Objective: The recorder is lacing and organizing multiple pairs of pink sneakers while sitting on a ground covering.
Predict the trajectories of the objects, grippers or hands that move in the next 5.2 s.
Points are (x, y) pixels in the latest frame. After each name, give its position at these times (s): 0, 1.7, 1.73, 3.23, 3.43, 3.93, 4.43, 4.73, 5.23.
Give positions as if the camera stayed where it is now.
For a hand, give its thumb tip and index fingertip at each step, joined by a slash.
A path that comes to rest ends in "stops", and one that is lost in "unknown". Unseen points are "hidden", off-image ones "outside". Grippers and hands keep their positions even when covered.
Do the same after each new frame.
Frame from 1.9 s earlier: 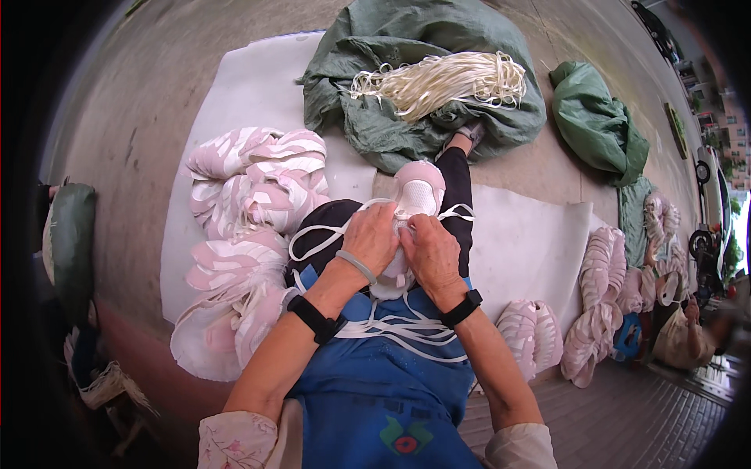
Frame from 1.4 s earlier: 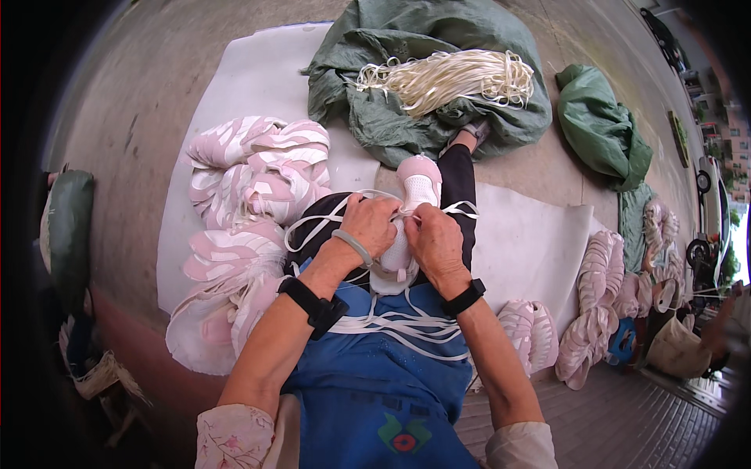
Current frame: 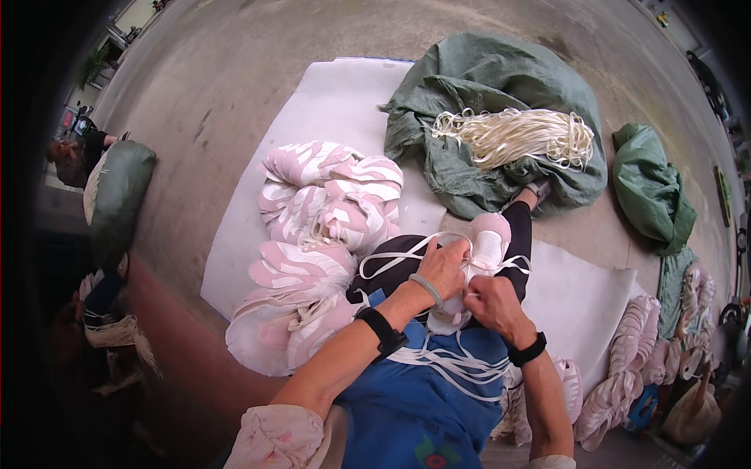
pink and white sneaker upper: (475, 263) (462, 268) (460, 267) (469, 267) (468, 267) (477, 264) (474, 273) stops
white flat shoelace: (479, 270) (494, 291) (493, 292) (472, 259) (471, 260) (478, 270) stops
left hand: (456, 269)/(464, 255) (488, 226)/(476, 217) (489, 227)/(477, 218) (462, 250)/(460, 252) (463, 251)/(464, 253) (461, 257)/(462, 257) (460, 262)/(463, 260) (468, 265)/(464, 263) (467, 257)/(459, 257)
right hand: (471, 292)/(478, 296) (644, 428)/(636, 431) (645, 428)/(637, 431) (475, 269)/(486, 268) (471, 273)/(479, 274) (460, 292)/(465, 292) (468, 311)/(474, 310) (466, 312)/(471, 313) (457, 301)/(472, 307)

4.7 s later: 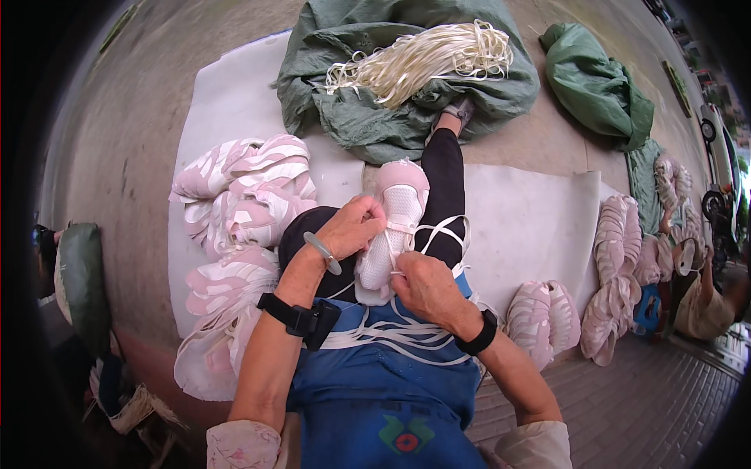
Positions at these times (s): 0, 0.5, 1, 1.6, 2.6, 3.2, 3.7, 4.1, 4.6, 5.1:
white flat shoelace: (400, 230) (399, 226) (395, 220) (391, 220) (391, 219) (377, 269) (365, 268) (401, 305) (428, 279) (485, 355)
left hand: (384, 222)/(381, 221) (382, 213)/(375, 216) (371, 221)/(360, 216) (367, 269)/(375, 255) (362, 276)/(367, 261) (381, 247)/(389, 266) (327, 207)/(338, 214) (335, 221)/(342, 235) (289, 217)/(291, 224) (333, 243)/(348, 254)
right hand: (397, 276)/(405, 275) (385, 266)/(406, 266) (405, 256)/(419, 248) (381, 274)/(399, 268) (397, 270)/(406, 267) (356, 344)/(371, 339) (507, 329)/(504, 306) (621, 308)/(608, 304) (595, 277)/(578, 265) (693, 361)/(701, 340)

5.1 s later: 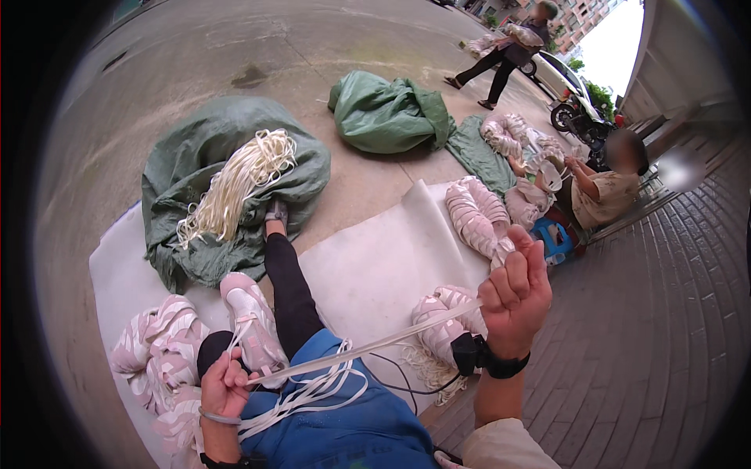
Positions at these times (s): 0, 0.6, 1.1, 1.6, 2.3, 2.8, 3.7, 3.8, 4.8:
white flat shoelace: (317, 363) (274, 379) (249, 354) (266, 352) (260, 349) (255, 343) (265, 335) (263, 336) (237, 328)
left hand: (220, 351)/(232, 354) (220, 353)/(229, 363) (252, 378)/(262, 389) (290, 385)/(301, 397) (281, 394)/(297, 407) (270, 375)/(277, 376) (284, 359)/(290, 360) (284, 358)/(291, 360) (116, 394)/(121, 384)
right hand: (535, 244)/(510, 226) (441, 280)/(424, 267) (269, 353)/(265, 350) (262, 352)/(266, 355) (259, 352)/(253, 361) (263, 358)/(265, 359) (275, 350)/(277, 358) (274, 349)/(277, 357) (323, 312)/(330, 321)

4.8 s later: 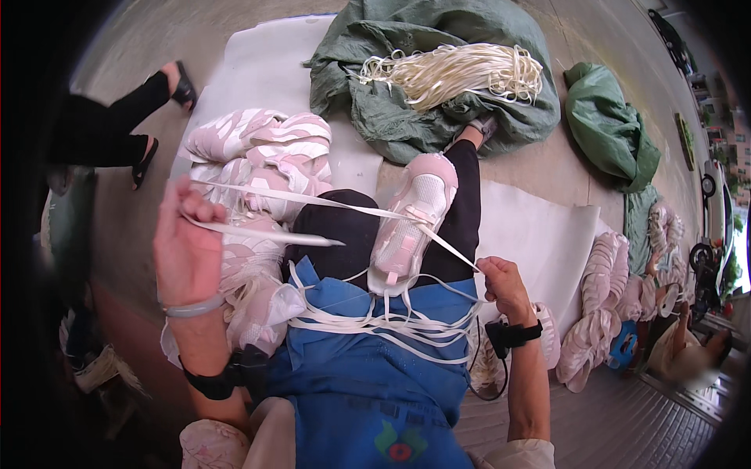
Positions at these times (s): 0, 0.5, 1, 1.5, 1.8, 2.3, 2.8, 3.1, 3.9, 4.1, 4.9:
left hand: (169, 190)/(187, 182) (62, 217)/(69, 198) (383, 200)/(383, 196) (387, 217)/(373, 231) (381, 203)/(369, 202) (375, 183)/(373, 180) (395, 264)/(393, 270) (367, 232)/(365, 235) (383, 218)/(380, 219) (389, 213)/(384, 214) (392, 210)/(392, 217)
right hand: (480, 259)/(476, 272) (491, 261)/(488, 265) (442, 279)/(443, 267) (458, 288)/(460, 288) (442, 292)/(445, 280) (470, 306)/(470, 298) (443, 290)/(443, 285) (437, 257)/(438, 253) (415, 224)/(419, 222) (422, 224)/(424, 222) (444, 244)/(444, 248)

